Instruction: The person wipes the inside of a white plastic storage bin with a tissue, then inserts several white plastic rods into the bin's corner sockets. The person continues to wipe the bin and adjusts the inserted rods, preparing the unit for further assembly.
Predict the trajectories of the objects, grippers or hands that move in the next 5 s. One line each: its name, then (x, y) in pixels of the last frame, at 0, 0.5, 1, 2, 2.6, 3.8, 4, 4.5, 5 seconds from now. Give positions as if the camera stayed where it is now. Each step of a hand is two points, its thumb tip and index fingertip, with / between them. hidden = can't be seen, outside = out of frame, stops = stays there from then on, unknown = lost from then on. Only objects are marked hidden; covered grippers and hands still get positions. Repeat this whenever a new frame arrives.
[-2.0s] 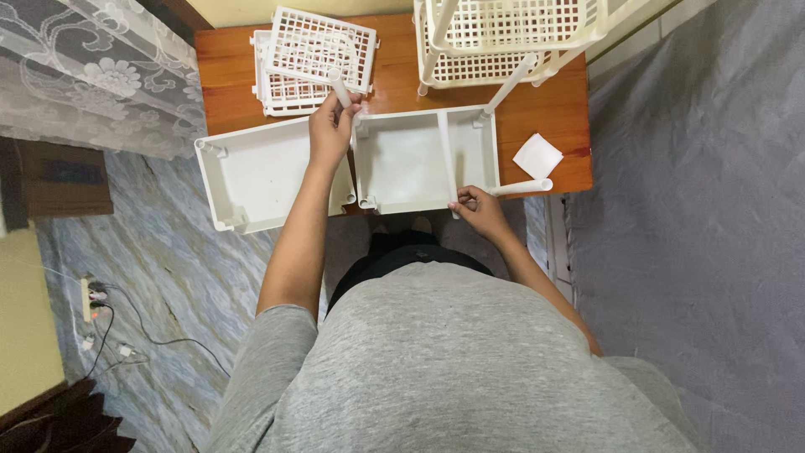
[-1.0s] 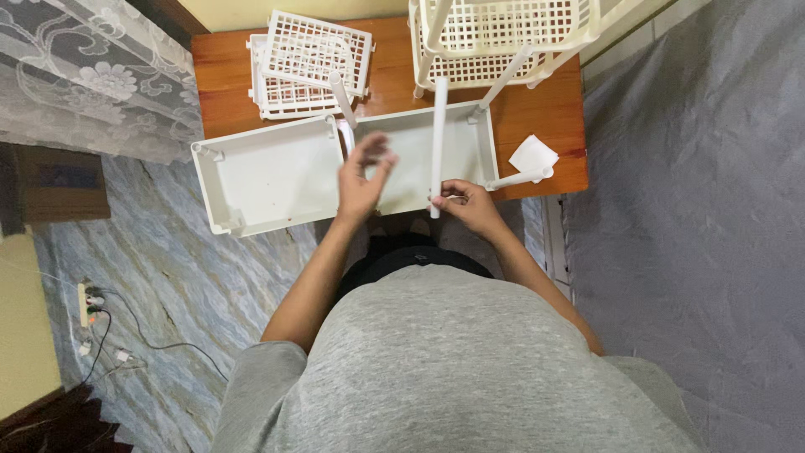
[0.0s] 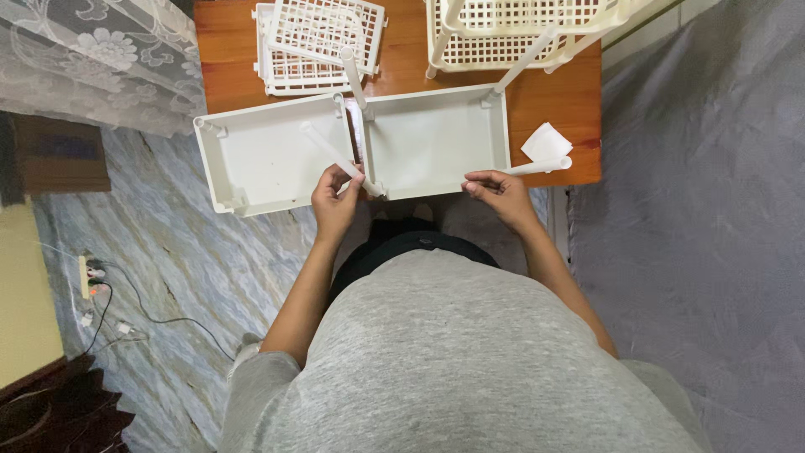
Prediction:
white plastic rod: (341, 161) (347, 168) (365, 173) (372, 183) (366, 183) (366, 189) (367, 188) (358, 185) (353, 175)
left hand: (359, 178)/(352, 165) (362, 180)/(354, 168) (372, 188)/(367, 170) (375, 190)/(374, 176) (375, 187)/(364, 178) (365, 193)/(370, 180) (366, 193)/(370, 181) (361, 191)/(361, 174) (255, 165)/(238, 155)
right hand: (471, 186)/(468, 177) (498, 205)/(526, 196) (494, 184)/(508, 150) (499, 172)/(507, 149) (496, 171)/(505, 148) (496, 171)/(504, 156) (495, 171)/(506, 156) (490, 167)/(502, 152) (484, 176)/(507, 148)

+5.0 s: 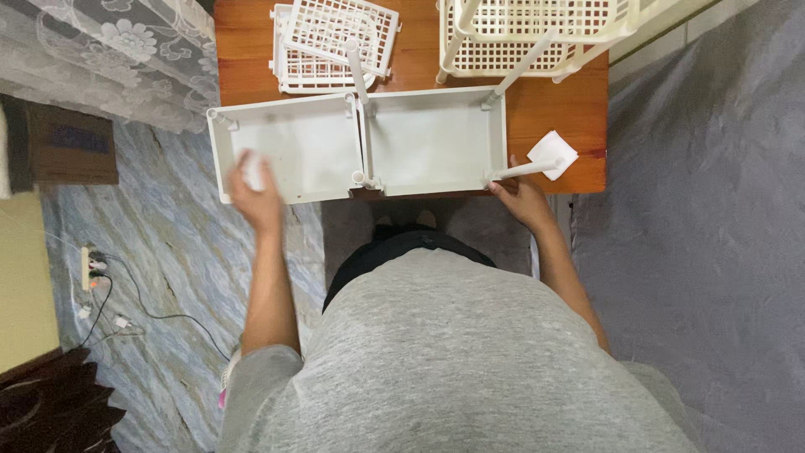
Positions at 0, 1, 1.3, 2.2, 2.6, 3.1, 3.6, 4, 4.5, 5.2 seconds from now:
white plastic bin with a small red stain: (288, 148) (265, 149) (225, 137) (335, 91) (414, 86) (419, 90) (418, 87) (402, 79) (404, 78) (411, 83)
folded white tissue: (552, 155) (552, 155) (552, 155) (552, 155) (552, 155) (552, 155) (552, 155) (552, 155) (598, 121) (680, 62)
left hand: (264, 164)/(247, 153) (198, 162)/(197, 167) (143, 153)/(137, 157) (188, 101)/(186, 98) (269, 116)/(272, 90) (273, 109)/(312, 88) (271, 109)/(315, 87) (272, 115)/(308, 99) (282, 113)/(316, 97) (295, 120)/(314, 81)
right hand: (490, 183)/(513, 156) (510, 191)/(530, 159) (535, 198)/(557, 159) (500, 120)/(505, 64) (563, 124)/(565, 58) (565, 115)/(563, 51) (570, 101)/(559, 54) (600, 92)/(597, 96) (531, 141)/(539, 142) (666, 81)/(688, 64)

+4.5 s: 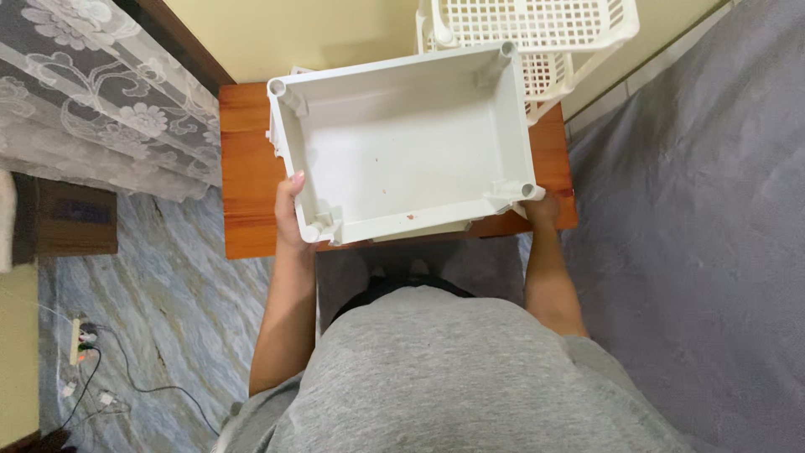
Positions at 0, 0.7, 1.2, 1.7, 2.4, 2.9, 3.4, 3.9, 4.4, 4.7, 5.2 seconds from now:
white plastic bin with a small red stain: (405, 145) (422, 148) (425, 148) (427, 155) (440, 163) (436, 155) (404, 151) stops
folded white tissue: (568, 167) (636, 116) (419, 143) (408, 125) (370, 143) (364, 204) (431, 220) (381, 230) (385, 229) (415, 184) (411, 164)
left hand: (297, 176)/(326, 160) (310, 182)/(325, 147) (308, 184)/(326, 143) (312, 187)/(327, 146) (325, 198)/(335, 151) (321, 191)/(337, 159) (292, 188)/(309, 151) (295, 185)/(311, 147) (301, 184)/(317, 146) (295, 187)/(310, 151) (298, 190)/(313, 155)
right hand: (520, 184)/(528, 185) (628, 133)/(644, 118) (424, 177)/(404, 130) (414, 158)/(394, 128) (388, 173)/(352, 136) (378, 238)/(337, 214) (458, 236)/(407, 218) (412, 252)/(364, 230) (402, 252)/(369, 228) (412, 215)/(398, 173) (415, 204)/(394, 159)

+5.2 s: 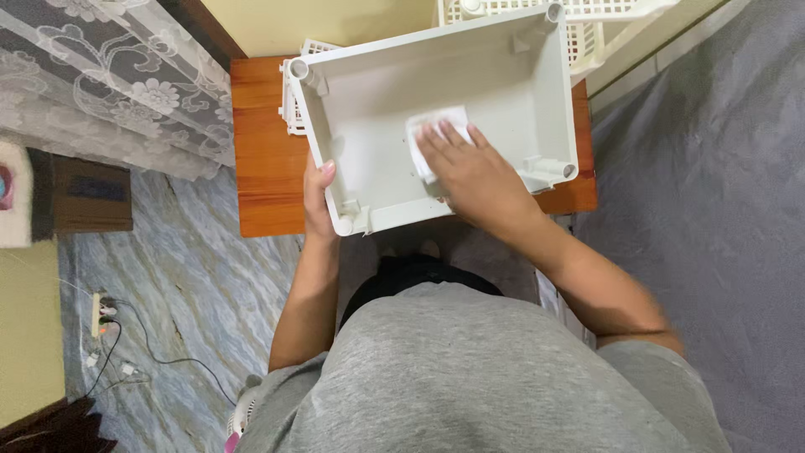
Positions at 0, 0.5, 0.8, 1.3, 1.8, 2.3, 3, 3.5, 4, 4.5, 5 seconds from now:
white plastic bin with a small red stain: (436, 122) (442, 127) (444, 125) (456, 133) (443, 126) (433, 119) (436, 121) (435, 123) (420, 113) (423, 112) (430, 112)
folded white tissue: (438, 141) (422, 127) (375, 170) (380, 107) (440, 86) (497, 91) (510, 89) (512, 138) (452, 185) (462, 187) (395, 210)
left hand: (326, 165)/(340, 130) (331, 164)/(344, 130) (331, 163)/(344, 131) (345, 173)/(353, 133) (335, 170)/(347, 136) (329, 168)/(337, 127) (332, 168)/(341, 129) (333, 166)/(343, 127) (323, 160)/(331, 119) stops
right hand: (444, 181)/(424, 135) (453, 170)/(405, 117) (390, 207)/(349, 173) (394, 143)/(363, 93) (443, 119)/(428, 69) (494, 115)/(499, 70) (497, 120)/(508, 77) (504, 170)/(515, 127) (456, 215)/(441, 181) (472, 215)/(461, 194) (409, 229)/(381, 211)

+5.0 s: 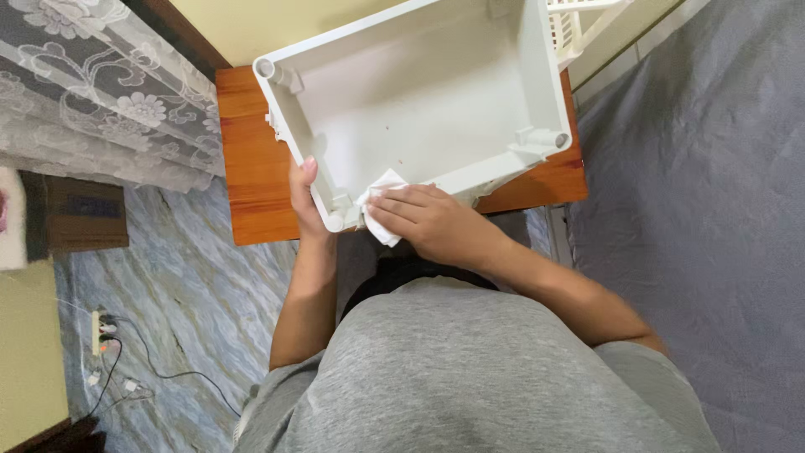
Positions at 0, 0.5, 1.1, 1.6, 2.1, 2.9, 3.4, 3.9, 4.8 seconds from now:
white plastic bin with a small red stain: (415, 107) (414, 118) (407, 115) (418, 119) (410, 118) (392, 113) (389, 114) (403, 118) (384, 106)
folded white tissue: (385, 206) (449, 200) (386, 166) (400, 42) (459, 29) (522, 67) (531, 151) (538, 52) (554, 148)
left hand: (308, 162)/(322, 126) (310, 167)/(319, 129) (313, 167)/(319, 131) (321, 171)/(326, 134) (315, 172)/(323, 135) (276, 157)/(296, 122) (278, 156)/(298, 122) (286, 158)/(308, 125) (274, 154)/(303, 133)
right hand: (399, 224)/(371, 208) (471, 206)/(439, 193) (412, 190)/(373, 169) (410, 80)/(384, 27) (483, 65)/(456, 5) (547, 88)/(511, 66) (558, 165)/(521, 151) (570, 73)/(528, 48) (563, 151)/(561, 142)

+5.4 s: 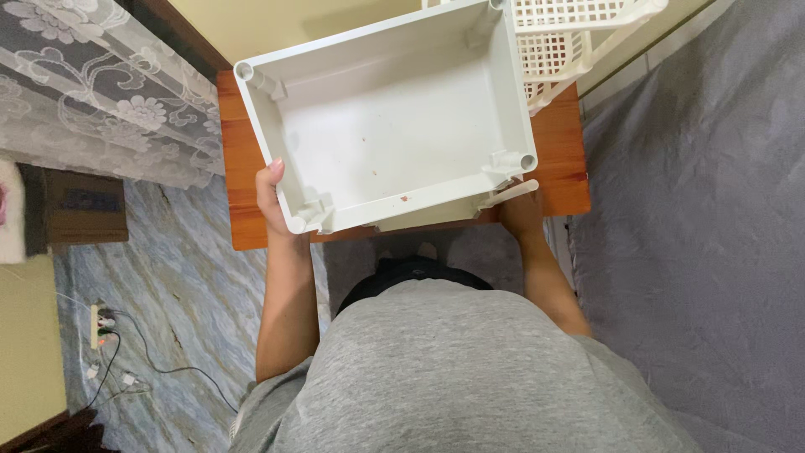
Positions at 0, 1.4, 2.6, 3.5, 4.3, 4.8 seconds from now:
white plastic bin with a small red stain: (387, 117) (423, 127) (434, 120) (446, 126) stops
left hand: (276, 162)/(307, 139) (300, 144)/(332, 127) (320, 134)/(313, 103) (355, 215)/(355, 199) (355, 205)/(356, 190) (332, 197)/(350, 184)
right hand: (502, 195)/(502, 187) (541, 117)/(525, 98) (542, 125)/(554, 47) (543, 136)/(555, 62) (545, 138)/(560, 64) (546, 141)/(559, 68)

